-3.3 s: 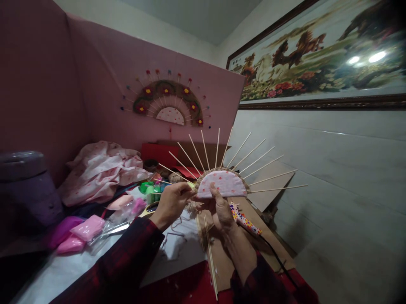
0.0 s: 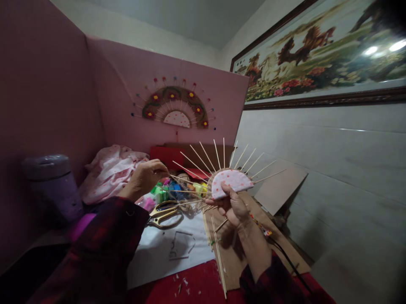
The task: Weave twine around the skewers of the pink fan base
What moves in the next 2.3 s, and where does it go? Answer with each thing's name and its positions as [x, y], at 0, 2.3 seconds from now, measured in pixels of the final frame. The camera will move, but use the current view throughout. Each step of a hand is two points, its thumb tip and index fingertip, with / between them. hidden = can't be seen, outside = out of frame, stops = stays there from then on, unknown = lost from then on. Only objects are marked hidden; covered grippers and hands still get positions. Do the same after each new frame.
jute twine: [174, 176] [200, 196]
left hand: [169, 174]/[168, 174] [205, 195]/[203, 188]

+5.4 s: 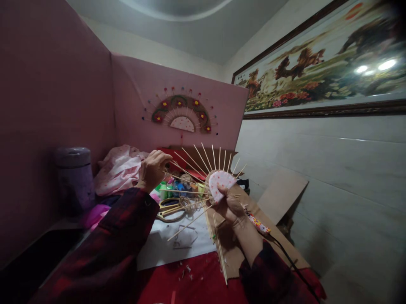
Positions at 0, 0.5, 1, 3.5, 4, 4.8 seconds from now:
pink semicircular fan base with skewers: [221, 184] [224, 184] [223, 184] [189, 193] [174, 184] [164, 177]
jute twine: [178, 169] [176, 170] [203, 196] hidden [208, 178] [212, 184]
left hand: [170, 159]/[172, 161] [174, 168]/[173, 164] [208, 203]/[208, 200] [193, 178]/[195, 173] [181, 168]/[182, 167] [168, 163]/[168, 160]
right hand: [225, 181]/[218, 178] [225, 182]/[217, 182] [218, 186]/[212, 183] unknown

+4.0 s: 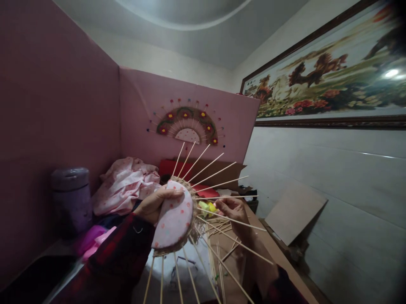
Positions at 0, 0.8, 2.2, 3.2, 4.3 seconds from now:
pink semicircular fan base with skewers: [174, 215] [163, 204] [180, 200] [166, 197] [178, 200]
jute twine: [213, 205] [217, 211] hidden [223, 205] [197, 231]
left hand: [182, 196]/[184, 194] [169, 187]/[169, 184] [182, 188]/[186, 184] [170, 187]/[172, 186] [177, 183]/[182, 184]
right hand: [217, 201]/[216, 205] [223, 209]/[231, 219] unknown

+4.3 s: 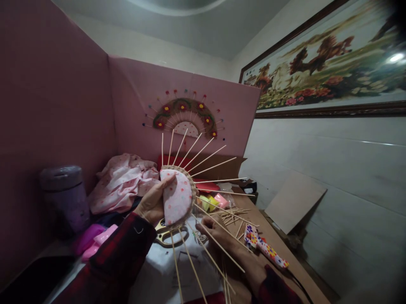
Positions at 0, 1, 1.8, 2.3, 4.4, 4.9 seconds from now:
pink semicircular fan base with skewers: [178, 196] [172, 187] [159, 182] [179, 189] [187, 199] [188, 199]
jute twine: [198, 226] [198, 204] [209, 213] [196, 228] hidden hidden
left hand: [176, 179]/[181, 179] [174, 180]/[179, 175] [162, 176]/[166, 169] [180, 180]/[185, 179] [193, 196]/[196, 190] [193, 196]/[196, 192]
right hand: [197, 225]/[205, 233] [208, 210]/[214, 219] [211, 212]/[215, 221] [196, 230]/[205, 235] unknown

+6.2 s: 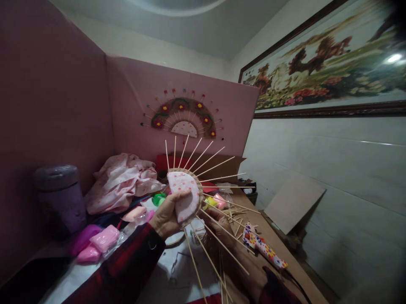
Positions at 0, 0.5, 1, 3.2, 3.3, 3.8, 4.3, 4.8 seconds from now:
pink semicircular fan base with skewers: [185, 194] [180, 190] [165, 181] [174, 186] [173, 187] [170, 182] [170, 181] [146, 173]
jute twine: hidden hidden [205, 212] [191, 225] [191, 225] [196, 220] [195, 218] [204, 213]
left hand: [191, 195]/[194, 192] [188, 196]/[189, 189] [174, 185]/[174, 176] [181, 181]/[185, 182] [181, 181]/[184, 182] [178, 178]/[184, 181] [180, 181]/[186, 182] [161, 173]/[162, 172]

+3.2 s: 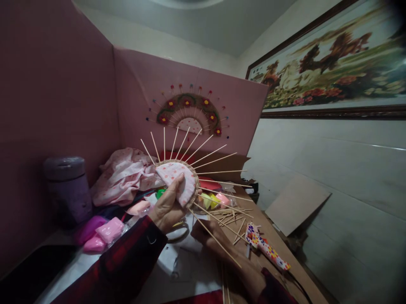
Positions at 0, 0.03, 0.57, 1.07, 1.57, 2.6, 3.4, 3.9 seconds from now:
pink semicircular fan base with skewers: [179, 182] [178, 182] [175, 178] [175, 177] [151, 167] [178, 182] [178, 188] [182, 195]
jute twine: [194, 221] [194, 221] [199, 216] [198, 214] [208, 210] hidden [202, 213] [204, 216]
left hand: [186, 177]/[190, 178] [186, 177]/[189, 178] [183, 174]/[189, 177] [185, 177]/[191, 179] [166, 168]/[167, 168] [187, 178]/[199, 185] [188, 184]/[195, 195] [193, 192]/[200, 203]

